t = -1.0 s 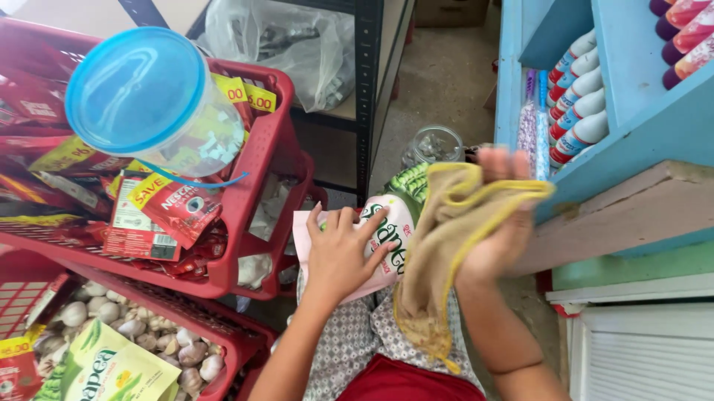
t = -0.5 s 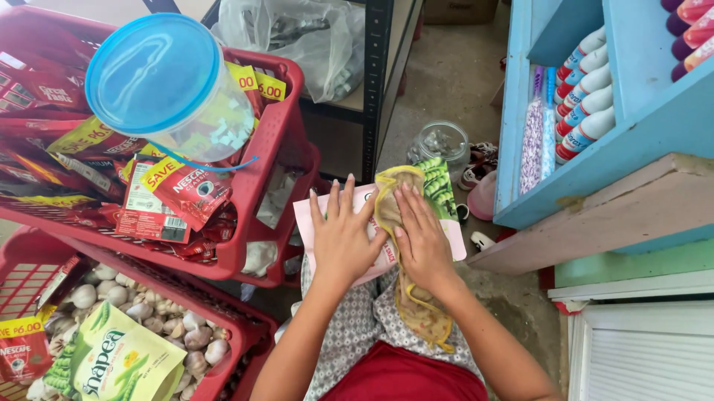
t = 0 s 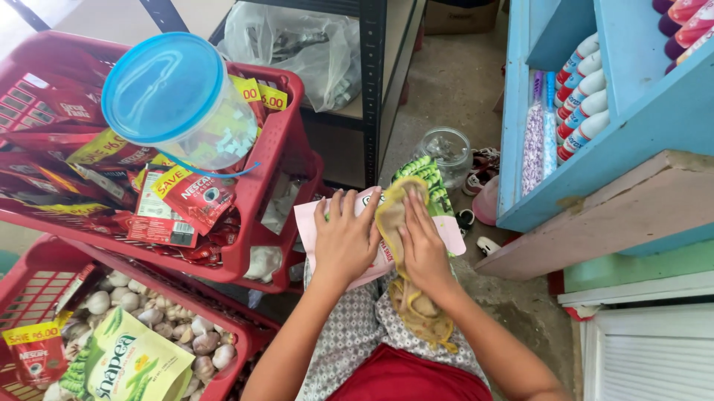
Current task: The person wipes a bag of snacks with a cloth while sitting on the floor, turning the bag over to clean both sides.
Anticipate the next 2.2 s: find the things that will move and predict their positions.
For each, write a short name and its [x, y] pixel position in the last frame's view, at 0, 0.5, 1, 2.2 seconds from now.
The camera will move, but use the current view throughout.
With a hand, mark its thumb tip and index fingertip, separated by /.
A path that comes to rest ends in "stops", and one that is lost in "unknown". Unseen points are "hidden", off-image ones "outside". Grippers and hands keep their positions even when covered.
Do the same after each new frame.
yellow cleaning cloth: [408, 262] [412, 252] [409, 257] [420, 277]
left hand: [376, 222]/[379, 189] [372, 225]/[369, 201] [349, 239]/[348, 212] [347, 241]/[349, 222]
right hand: [401, 226]/[404, 197] [392, 227]/[393, 194] [406, 236]/[397, 214] [422, 219]/[414, 196]

